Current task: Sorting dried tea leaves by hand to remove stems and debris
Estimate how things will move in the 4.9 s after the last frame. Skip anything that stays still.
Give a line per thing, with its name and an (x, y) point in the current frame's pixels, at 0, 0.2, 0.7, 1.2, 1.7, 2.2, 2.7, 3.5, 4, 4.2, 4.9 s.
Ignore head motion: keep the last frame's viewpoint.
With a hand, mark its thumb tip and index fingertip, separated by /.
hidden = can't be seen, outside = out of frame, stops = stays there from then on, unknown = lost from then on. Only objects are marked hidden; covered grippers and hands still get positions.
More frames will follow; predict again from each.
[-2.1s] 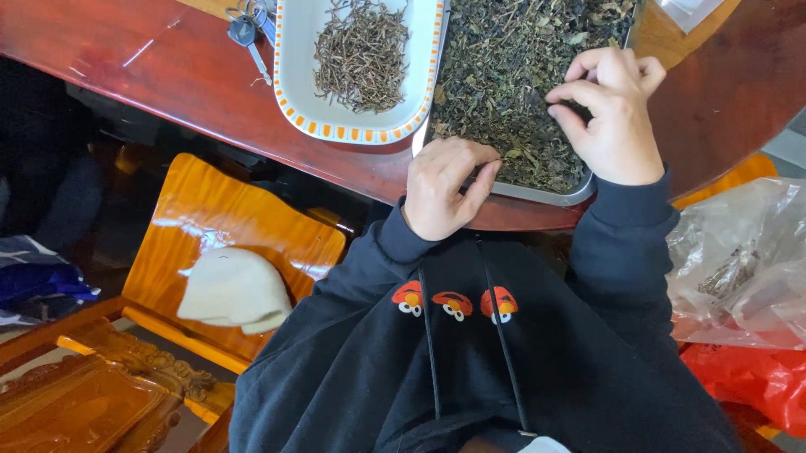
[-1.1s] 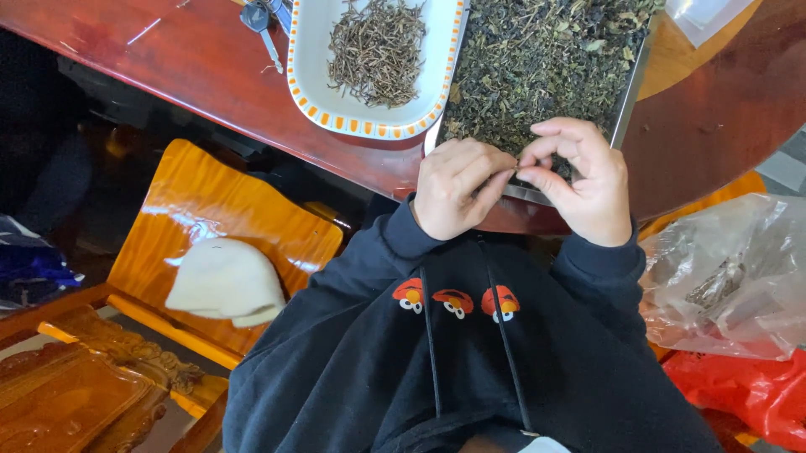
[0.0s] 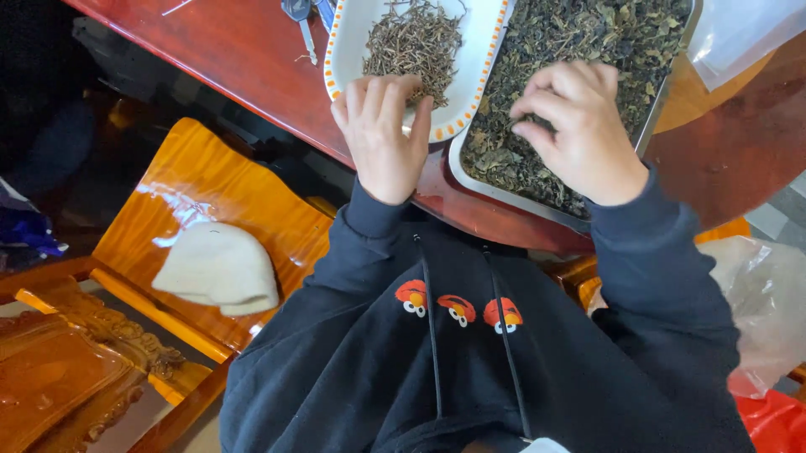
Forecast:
small dried tea sprig: hidden hidden hidden hidden hidden hidden hidden (531, 95) (527, 109) (524, 121) hidden
left hand: (427, 94)/(418, 86) (462, 107)/(454, 104) (504, 120)/(498, 128) (489, 121)/(490, 132) (497, 119)/(494, 121) (507, 123)/(498, 121) (511, 138)/(516, 132) (465, 80)/(456, 89) (526, 119)/(519, 109) (523, 116)/(519, 113) (517, 117)/(513, 123)
right hand: (511, 127)/(519, 115) (506, 110)/(508, 103) (505, 131)/(516, 128) (504, 88)/(497, 89) (516, 93)/(520, 102) (526, 114)/(513, 120) (525, 143)/(518, 109) (533, 89)/(536, 90) (529, 110)/(543, 111) (524, 120)/(533, 124) (534, 71)/(544, 52)

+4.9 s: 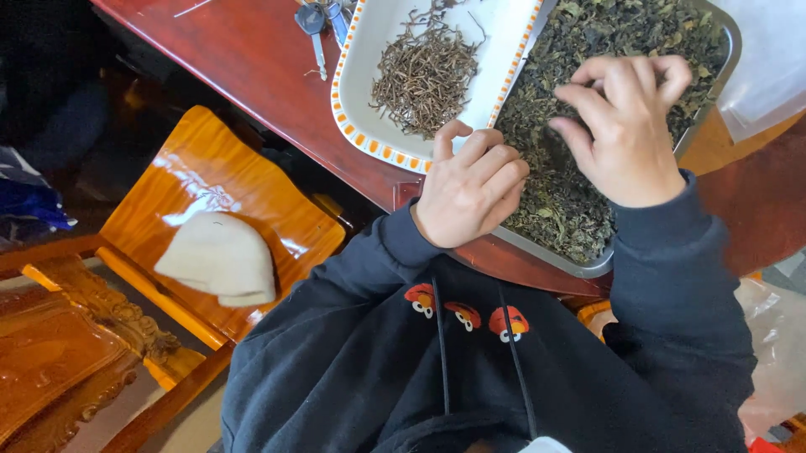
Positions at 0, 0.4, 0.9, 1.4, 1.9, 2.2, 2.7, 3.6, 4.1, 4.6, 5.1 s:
left hand: (522, 168)/(518, 172) (526, 176)/(517, 176) (523, 170)/(520, 156) (525, 176)/(523, 167) (416, 89)/(387, 51) (502, 140)/(504, 129) (530, 165)/(521, 156) (492, 142)/(494, 141) (514, 159)/(516, 153) (529, 169)/(526, 165) (526, 165)/(522, 164)
right hand: (549, 111)/(561, 96) (565, 101)/(565, 114) (542, 150)/(534, 136) (534, 179)/(526, 122) (605, 117)/(606, 115) (535, 157)/(543, 155) (531, 157)/(542, 161) (560, 117)/(548, 121) (565, 112)/(565, 130) (537, 166)/(544, 102) (613, 169)/(643, 98)

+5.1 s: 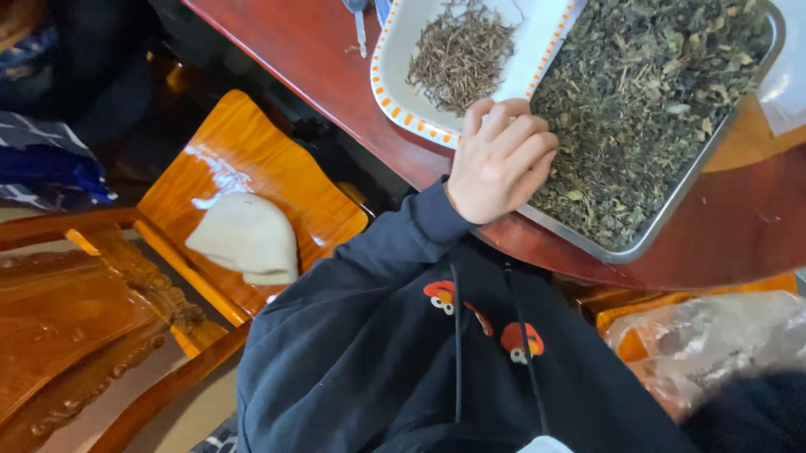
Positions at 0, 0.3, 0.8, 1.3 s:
right hand: (643, 143)/(677, 72) (634, 128)/(668, 60) (611, 126)/(634, 92) (688, 75)/(727, 42)

